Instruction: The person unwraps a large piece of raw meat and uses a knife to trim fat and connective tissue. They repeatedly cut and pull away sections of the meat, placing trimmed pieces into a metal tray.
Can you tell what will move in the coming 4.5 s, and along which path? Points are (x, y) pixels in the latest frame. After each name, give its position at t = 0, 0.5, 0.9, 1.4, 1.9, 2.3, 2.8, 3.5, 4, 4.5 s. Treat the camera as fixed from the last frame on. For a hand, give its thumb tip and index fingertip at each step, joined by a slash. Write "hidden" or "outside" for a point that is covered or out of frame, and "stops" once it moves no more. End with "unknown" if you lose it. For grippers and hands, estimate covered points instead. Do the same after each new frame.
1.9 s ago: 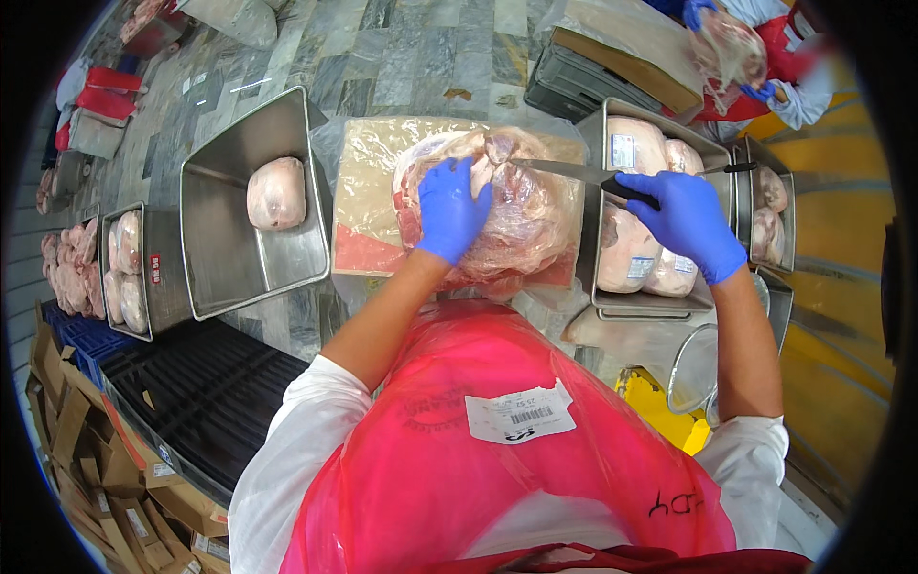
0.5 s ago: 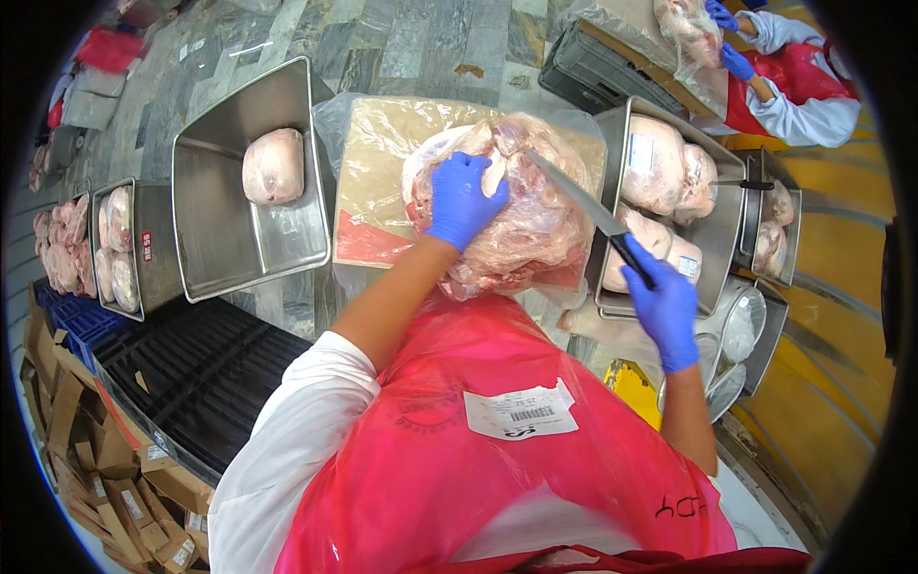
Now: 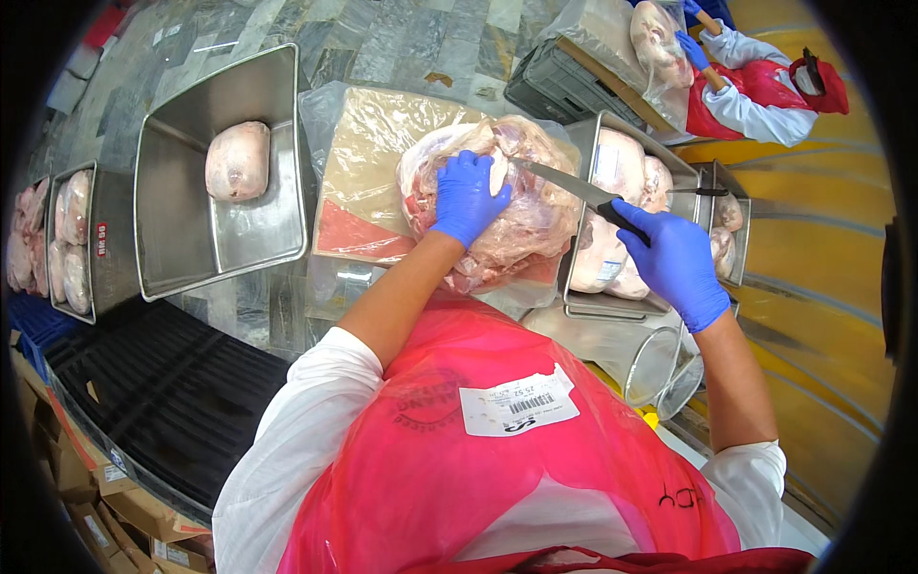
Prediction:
black-handled knife: (581, 191) (572, 177) (561, 206) (534, 207) (532, 117) (594, 211) (613, 249) (538, 237) hidden hidden
clear plastic meat wrapper: (509, 225) (513, 222) (511, 221) (503, 222) (518, 222) (512, 222) (500, 218) (497, 219) stops
left hand: (507, 189)/(490, 165) (508, 189)/(494, 168) (502, 195)/(495, 173) (496, 196)/(488, 174) (501, 188)/(492, 168) (488, 181)/(473, 168) (477, 166)/(460, 157) (462, 199)/(460, 181) (458, 197)/(457, 193) (465, 182)/(460, 178)
right hand: (626, 237)/(621, 207) (614, 219)/(609, 193) (581, 261)/(586, 230) (543, 255)/(555, 227) (561, 103)/(566, 95) (629, 263)/(631, 236) (621, 300)/(632, 284) (534, 253)/(542, 241) (534, 204)/(533, 188) (494, 206)/(487, 178)

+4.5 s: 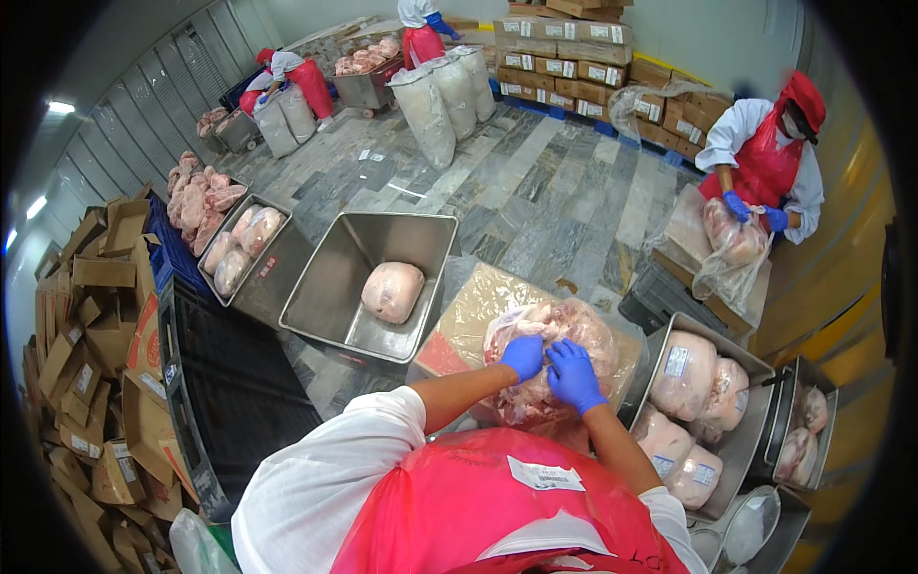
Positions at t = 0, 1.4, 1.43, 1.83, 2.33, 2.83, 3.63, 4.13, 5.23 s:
black-handled knife: hidden hidden hidden hidden (594, 411) (600, 410) (566, 372) (568, 342) (558, 379)
large piece of raw meat: (549, 359) (540, 365) (538, 365) (525, 362) (535, 361) (539, 365) (541, 362) (536, 358) (540, 344)
clear plastic meat wrapper: (549, 382) (534, 385) (533, 385) (533, 388) (541, 386) (537, 383) (547, 389) (548, 382) (552, 360)
left hand: (537, 353)/(535, 349) (524, 355)/(521, 355) (524, 357)/(522, 356) (526, 363)/(530, 358) (526, 364)/(527, 360) (521, 323)/(518, 309) (526, 371)/(538, 357) (528, 370)/(537, 358) (520, 362)/(525, 355)
right hand: (550, 371)/(550, 348) (549, 398)/(571, 376) (549, 388)/(570, 368) (553, 344)/(561, 326) (596, 422)/(613, 420) (590, 443)/(605, 438) (583, 408)/(588, 386) (590, 364)/(589, 350) (559, 426)/(567, 399)

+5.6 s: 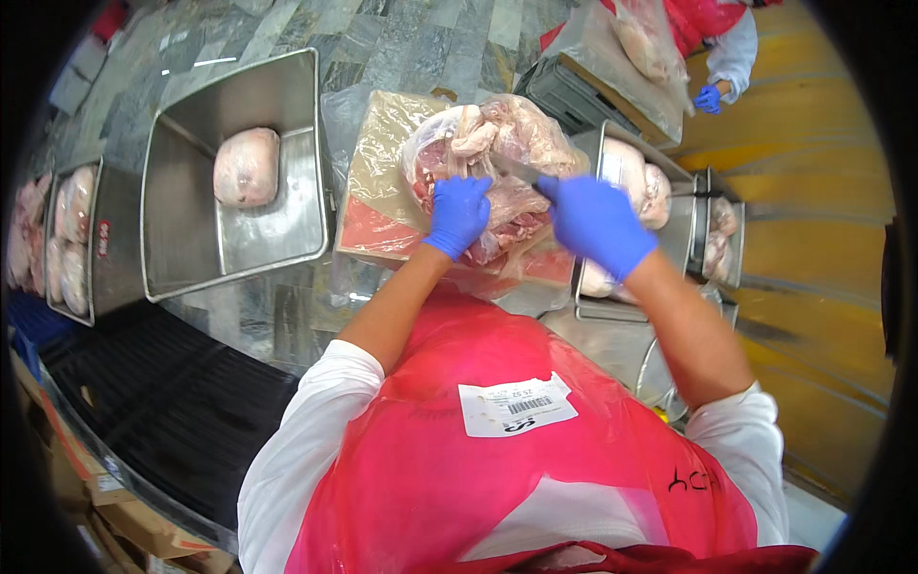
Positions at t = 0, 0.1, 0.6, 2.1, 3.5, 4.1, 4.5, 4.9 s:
black-handled knife: (528, 174) (519, 153) (517, 151) (500, 129) (532, 137) (579, 243) (579, 247) (579, 252)
large piece of raw meat: (491, 178) (489, 177) (481, 176) (511, 192) (511, 189) (534, 194) (531, 205) (531, 205)
clear plastic meat wrapper: (514, 195) (515, 191) (495, 185) (531, 195) (519, 196) (529, 198) (519, 168) (486, 136)
left hand: (484, 200)/(491, 182) (487, 199)/(492, 181) (455, 186)/(460, 174) (513, 228)/(502, 208) (469, 184)/(455, 162) (508, 239)/(512, 202) (517, 112)/(515, 123) (449, 62)/(456, 70)
right hand: (561, 210)/(543, 190) (554, 163)/(547, 154) (551, 159)/(536, 151) (509, 92)/(520, 66) (563, 141)/(560, 129) (578, 280)/(587, 274) (567, 235)/(575, 222) (547, 216)/(543, 206)

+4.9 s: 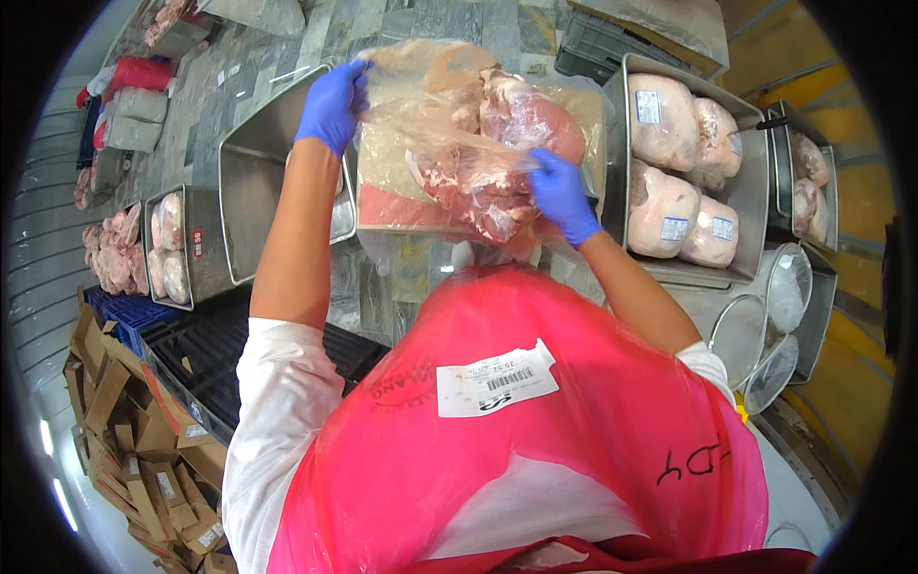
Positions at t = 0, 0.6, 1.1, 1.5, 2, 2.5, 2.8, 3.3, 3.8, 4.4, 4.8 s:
large piece of raw meat: (495, 155) (495, 155) (495, 155) (495, 155) (491, 149) (496, 167) (487, 145) (477, 163) (487, 156) stops
clear plastic meat wrapper: (427, 108) (443, 92) (424, 79) (430, 150) (502, 131) (505, 133) (462, 164) (454, 197) (438, 219) (464, 224) (466, 224)
left hand: (366, 61)/(378, 65) (334, 16)/(351, 17) (322, 8)/(339, 12) (370, 186)/(379, 181) (461, 149)/(440, 123) (493, 109)/(485, 95) (419, 119)/(444, 122) (392, 170)/(401, 179) (385, 189)/(392, 192) (467, 188)/(441, 195) (460, 179)/(426, 175)
right hand: (529, 168)/(526, 158) (580, 82)/(581, 80) (574, 169)/(570, 156) (455, 119)/(439, 92) (523, 66)/(500, 69) (472, 67)/(471, 74) (449, 205)/(427, 190) (477, 186)/(495, 167) (488, 255)/(489, 232) (482, 203)/(489, 200) (483, 179)/(490, 179)

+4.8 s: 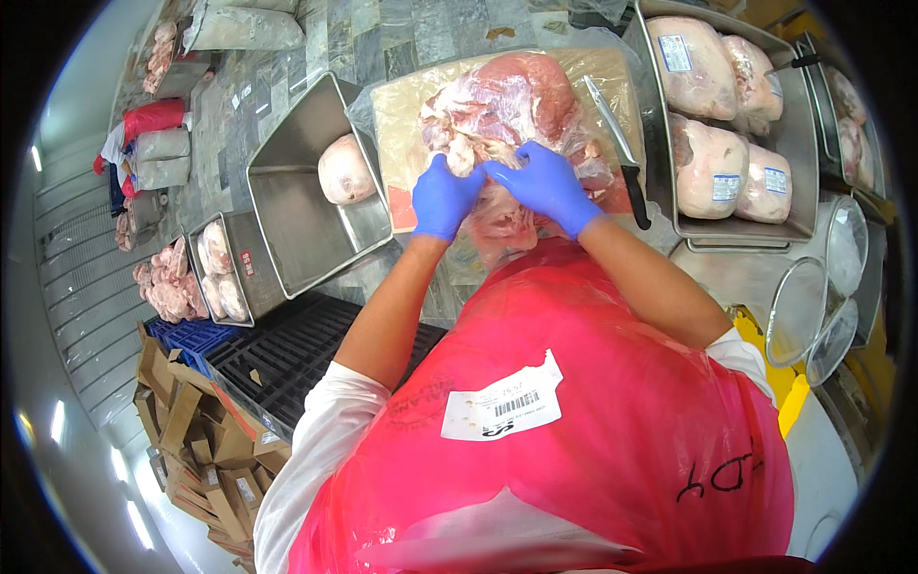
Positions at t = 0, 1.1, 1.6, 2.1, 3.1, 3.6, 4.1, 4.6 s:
large piece of raw meat: (509, 133) (503, 136) (500, 136) (507, 136) (501, 141) (502, 137) (498, 138) (490, 141)
left hand: (484, 168)/(449, 170) (448, 154)/(449, 157) (480, 179)/(491, 192) (463, 194)/(479, 190) (445, 161)/(448, 160) (438, 170)/(446, 158) (460, 161)/(470, 170) (424, 165)/(420, 195)
right hand: (507, 166)/(517, 163) (504, 168)/(506, 173) (500, 182)/(499, 184) (501, 170)/(496, 175) (495, 159)/(497, 163) (511, 161)/(510, 159) (515, 162)/(514, 162) (520, 160)/(519, 169)

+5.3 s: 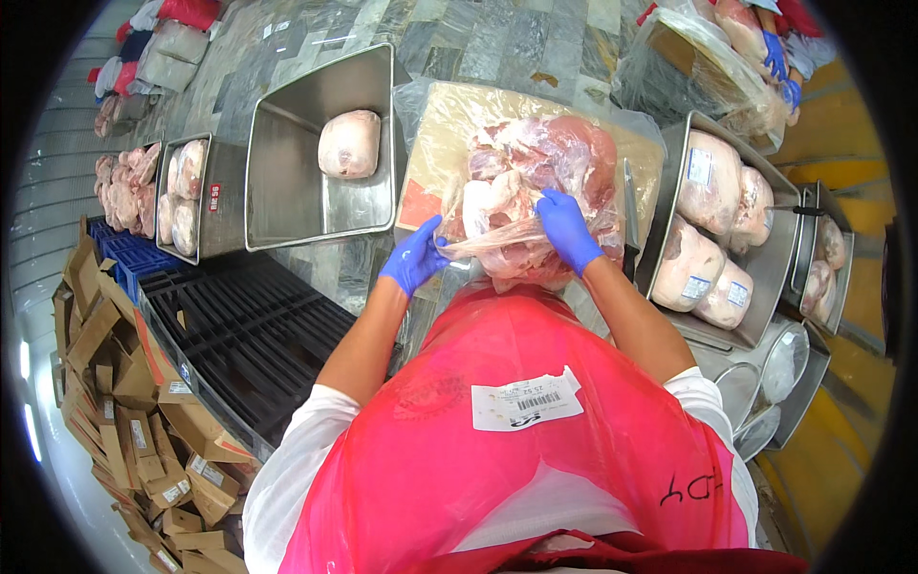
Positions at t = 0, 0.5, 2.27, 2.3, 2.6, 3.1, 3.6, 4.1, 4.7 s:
clear plastic meat wrapper: (502, 244) (522, 253) (505, 261) (503, 262) (510, 256) (517, 261) (515, 258) (507, 256) (513, 249)
left hand: (440, 218)/(442, 226) (474, 180)/(479, 182) (471, 197)/(468, 212) (472, 198)/(466, 213) (495, 207)/(489, 209) (477, 226)/(467, 220) (492, 196)/(486, 208) (472, 200)/(472, 203) (511, 197)/(478, 192)
right hand: (541, 201)/(534, 207) (557, 205)/(551, 203) (542, 224)/(540, 221) (540, 226)/(538, 223) (538, 219)/(539, 217) (542, 220)/(541, 212) (541, 218)/(542, 217) (534, 206)/(526, 215) (518, 192)/(523, 186)

